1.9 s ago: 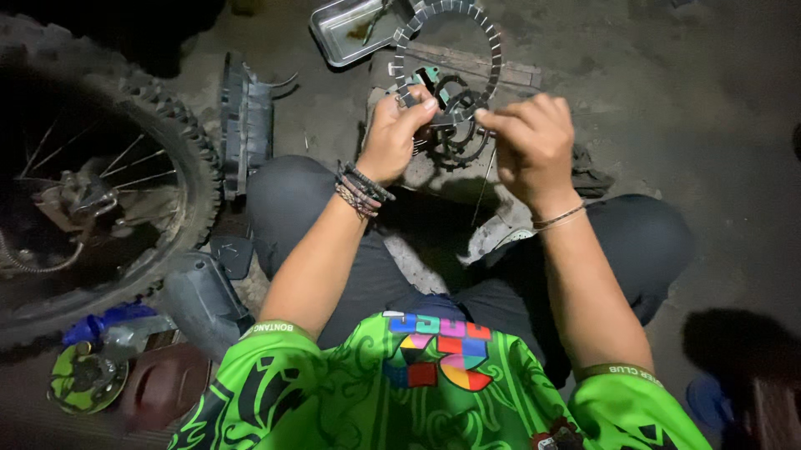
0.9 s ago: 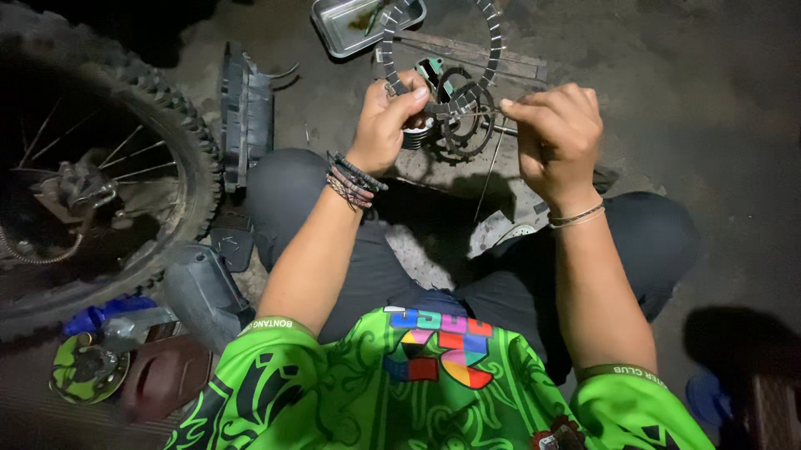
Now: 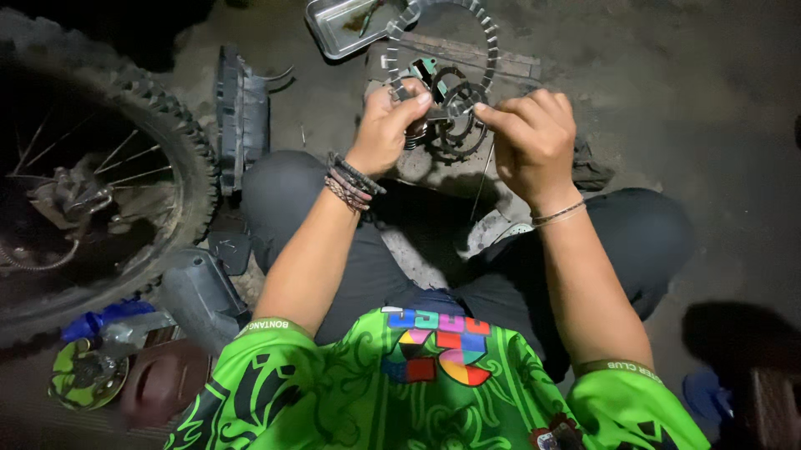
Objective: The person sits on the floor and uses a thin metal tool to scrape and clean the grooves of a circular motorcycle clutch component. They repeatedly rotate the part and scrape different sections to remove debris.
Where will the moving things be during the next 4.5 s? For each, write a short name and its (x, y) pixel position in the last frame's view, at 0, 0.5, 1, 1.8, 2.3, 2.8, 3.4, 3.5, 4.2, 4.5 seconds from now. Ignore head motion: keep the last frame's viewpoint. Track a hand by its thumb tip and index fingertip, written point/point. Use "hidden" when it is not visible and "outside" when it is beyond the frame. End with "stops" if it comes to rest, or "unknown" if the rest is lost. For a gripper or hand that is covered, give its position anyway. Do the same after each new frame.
segmented clutch friction ring: (442, 56) (431, 48) (430, 50) (437, 52) (442, 53) (449, 59) (423, 45) (427, 47) (436, 53) (441, 54)
thin orange hacksaw blade: (546, 114) (550, 110) (581, 110) (553, 111) (554, 112) (545, 117) (572, 108) (572, 111) (556, 112) (561, 112)
left hand: (425, 92)/(420, 113) (415, 87)/(416, 106) (412, 85)/(405, 109) (421, 88)/(413, 109) (426, 89)/(420, 113) (432, 94)/(422, 118) (408, 83)/(399, 107) (412, 85)/(405, 108) (418, 90)/(411, 111) (425, 95)/(417, 119)
right hand: (511, 109)/(479, 113) (507, 110)/(487, 111) (533, 94)/(520, 98) (519, 108)/(485, 110) (527, 110)/(489, 109) (496, 115)/(470, 116) (526, 101)/(508, 109) (518, 103)/(505, 109) (508, 110)/(489, 115) (512, 108)/(489, 112)

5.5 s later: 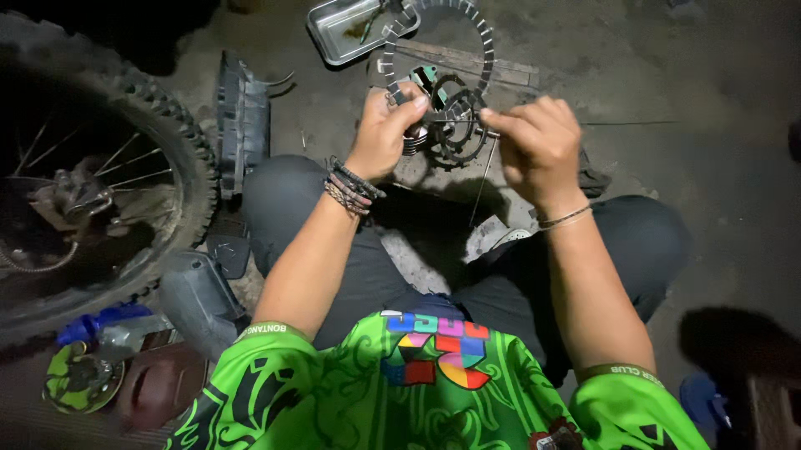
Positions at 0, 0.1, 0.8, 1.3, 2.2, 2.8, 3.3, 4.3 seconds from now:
thin orange hacksaw blade: (553, 121) (546, 122) (572, 117) (556, 124) (556, 124) (561, 121) (560, 124) (562, 116)
right hand: (510, 120)/(485, 119) (506, 120)/(475, 120) (522, 108)/(511, 111) (508, 118)/(489, 121) (515, 120)/(486, 119) (508, 113)/(494, 120) (514, 117)/(489, 119) (508, 114)/(481, 117)

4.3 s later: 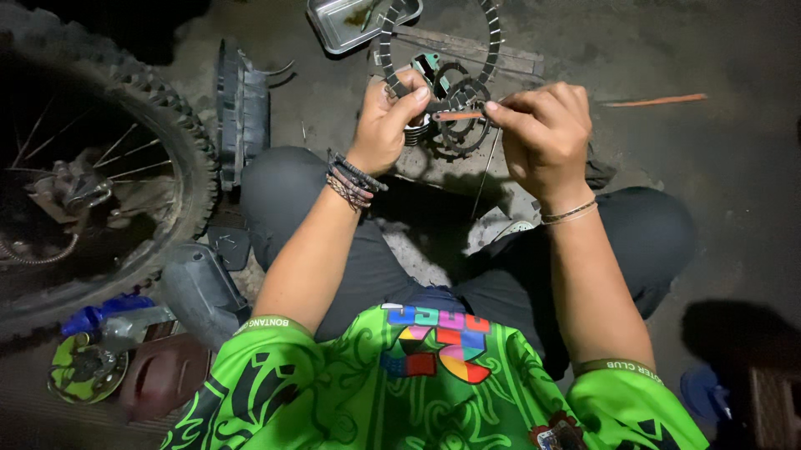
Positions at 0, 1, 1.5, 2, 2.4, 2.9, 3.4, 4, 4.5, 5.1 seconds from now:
thin orange hacksaw blade: (568, 106) (568, 104) (592, 100) (566, 108) stops
right hand: (512, 104)/(485, 107) (520, 102)/(495, 106) (537, 94)/(518, 98) (514, 104)/(494, 108) (522, 104)/(494, 108) (517, 102)/(501, 108) (525, 101)/(500, 110) (516, 102)/(495, 107) (528, 106)/(503, 109) (518, 112)/(499, 109)

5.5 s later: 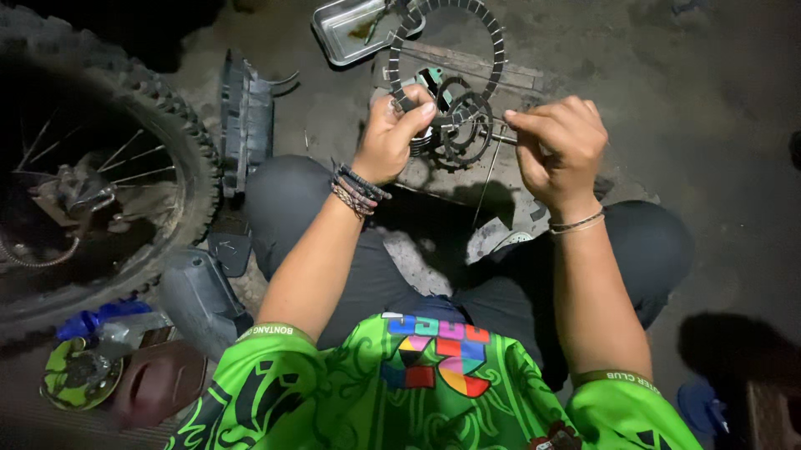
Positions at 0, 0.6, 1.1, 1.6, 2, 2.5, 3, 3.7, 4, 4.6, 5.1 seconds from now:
segmented clutch friction ring: (447, 61) (450, 61) (443, 61) (452, 62) (448, 58) (453, 62) (453, 62) (439, 53) (442, 55) (427, 45) (429, 40)
thin orange hacksaw blade: (577, 117) (568, 122) (568, 123) (572, 120) (573, 115) (572, 116) (570, 115) (574, 116) (575, 115) (575, 117) (534, 112)
left hand: (433, 101)/(433, 118) (434, 101)/(429, 124) (428, 100)/(422, 124) (436, 104)/(428, 129) (434, 103)/(437, 117) (439, 104)/(442, 116) (437, 105)/(440, 120) (429, 99)/(430, 114) (431, 98)/(432, 114) (420, 91)/(423, 103) (428, 86)/(431, 94)
right hand: (524, 121)/(505, 120) (521, 122)/(497, 128) (515, 117)/(500, 122) (520, 125)/(498, 125) (518, 125)/(497, 124) (521, 125)/(501, 127) (518, 123)/(495, 121) (520, 119)/(498, 119) (519, 119)/(497, 121) (524, 117)/(507, 113) (509, 103)/(497, 86)

